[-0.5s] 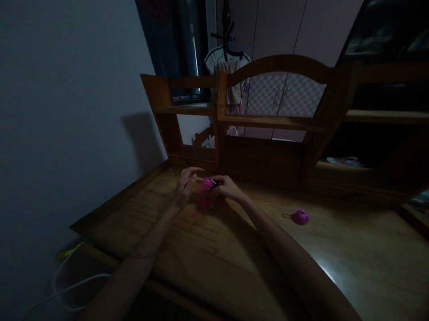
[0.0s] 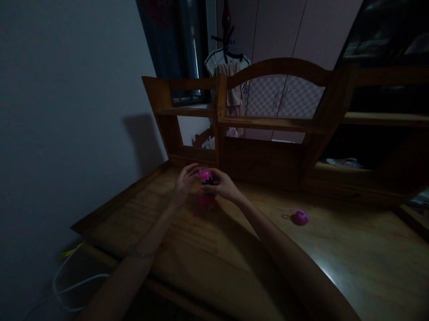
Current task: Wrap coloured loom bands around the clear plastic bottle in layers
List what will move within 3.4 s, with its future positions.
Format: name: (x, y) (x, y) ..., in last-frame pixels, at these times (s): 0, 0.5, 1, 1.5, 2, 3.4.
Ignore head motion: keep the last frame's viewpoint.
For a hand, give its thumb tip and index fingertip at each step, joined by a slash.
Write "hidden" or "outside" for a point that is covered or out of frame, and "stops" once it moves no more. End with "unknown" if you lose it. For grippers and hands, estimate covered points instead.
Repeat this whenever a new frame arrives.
small clear plastic bottle with black label and pink bands: (207, 177) (178, 167) (191, 170) (193, 172) (203, 178) (208, 190)
pink loom band: hidden hidden hidden hidden (221, 169) (213, 182)
left hand: (201, 176)/(199, 167) (192, 171)/(188, 170) (202, 177)/(195, 175) (204, 179)/(198, 176) (211, 187)/(206, 177) (217, 197)/(216, 190)
right hand: (203, 188)/(204, 174) (202, 187)/(204, 176) (199, 217)/(197, 205) (203, 209)/(199, 211) (220, 169)/(219, 169) (213, 183)/(214, 177)

